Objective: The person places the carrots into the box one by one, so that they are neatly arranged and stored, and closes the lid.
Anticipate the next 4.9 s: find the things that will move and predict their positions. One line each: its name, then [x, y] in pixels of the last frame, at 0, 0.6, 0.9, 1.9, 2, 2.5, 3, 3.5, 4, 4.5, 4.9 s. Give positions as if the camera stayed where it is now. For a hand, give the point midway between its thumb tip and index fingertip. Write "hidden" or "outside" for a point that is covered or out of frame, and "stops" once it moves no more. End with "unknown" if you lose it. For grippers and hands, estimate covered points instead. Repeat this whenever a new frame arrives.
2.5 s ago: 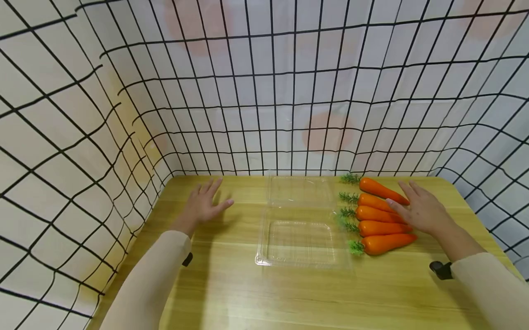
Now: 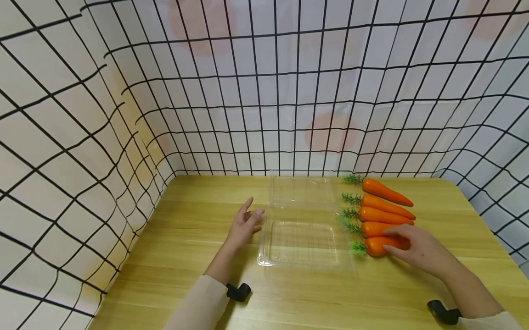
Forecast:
orange carrot with green top: [387, 245] [386, 245] [386, 247] [392, 241] [394, 238] [389, 231] [378, 229] [364, 231] [345, 228] [329, 231] [318, 237]
left hand: [260, 203] [268, 208] [270, 210] stops
right hand: [384, 240] [383, 247] [384, 248] [391, 240] [393, 238] [390, 230] [379, 227] [365, 231] [349, 230] [334, 233] [324, 238]

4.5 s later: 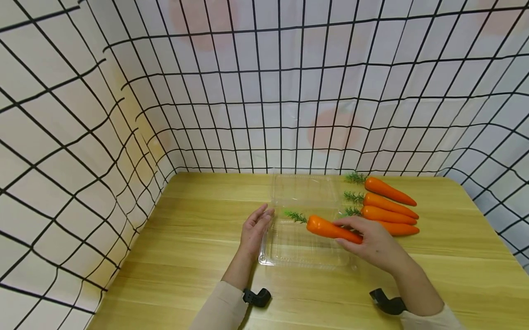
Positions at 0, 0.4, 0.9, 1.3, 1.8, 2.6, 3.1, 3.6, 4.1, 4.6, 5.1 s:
orange carrot with green top: [331, 230] [320, 236] [311, 245] [309, 252] [308, 255] stops
orange carrot with green top: [393, 228] [393, 228] [393, 228] [393, 228] [393, 228] [393, 228] [393, 228] [393, 228] [383, 223] [388, 228] [384, 228]
right hand: [337, 232] [326, 238] [316, 247] [312, 253] [311, 255] [317, 247] [361, 223] [388, 220] [389, 228] [388, 230] [386, 232]

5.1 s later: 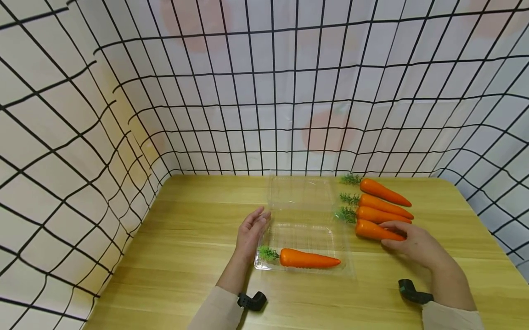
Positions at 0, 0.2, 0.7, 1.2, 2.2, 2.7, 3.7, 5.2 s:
orange carrot with green top: [379, 232] [381, 230] [391, 221] [374, 220] [342, 226] [324, 232] [309, 243] [309, 246]
right hand: [381, 233] [384, 230] [395, 222] [377, 221] [347, 228] [331, 235] [317, 244] [340, 227]

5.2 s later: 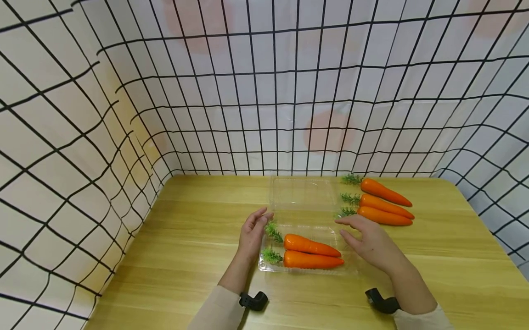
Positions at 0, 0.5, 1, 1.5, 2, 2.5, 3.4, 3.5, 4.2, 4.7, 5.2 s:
orange carrot with green top: [383, 216] [383, 216] [383, 216] [379, 215] [377, 217] [382, 213] [370, 207] [368, 208] [346, 214] [327, 219] [314, 224]
right hand: [340, 227] [368, 216] [375, 215] [381, 214] [379, 219] [384, 214] [373, 207] [372, 209] [350, 216] [333, 220] [320, 226]

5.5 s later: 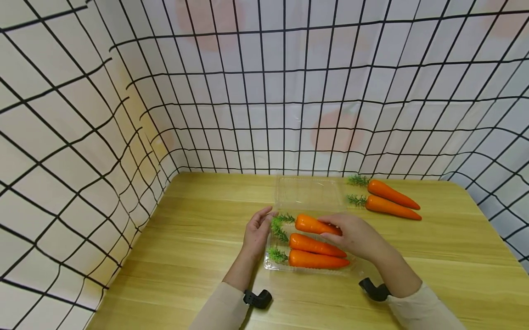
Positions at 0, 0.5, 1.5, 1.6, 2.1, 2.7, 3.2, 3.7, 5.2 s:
orange carrot with green top: [391, 207] [391, 207] [391, 207] [391, 207] [391, 207] [391, 207] [388, 207] [388, 205] [384, 200]
right hand: [322, 228] [319, 231] [329, 226] [333, 222] [356, 213] [381, 202] [390, 206] [393, 207] [388, 202]

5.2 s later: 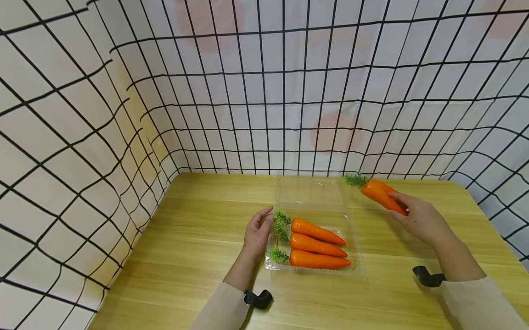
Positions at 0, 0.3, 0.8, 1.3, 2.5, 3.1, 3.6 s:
orange carrot with green top: [384, 199] [380, 199] [372, 204] [359, 212] [330, 239] [316, 245] [315, 246]
right hand: [388, 202] [385, 204] [378, 208] [368, 217] [338, 240] [327, 249] [326, 249]

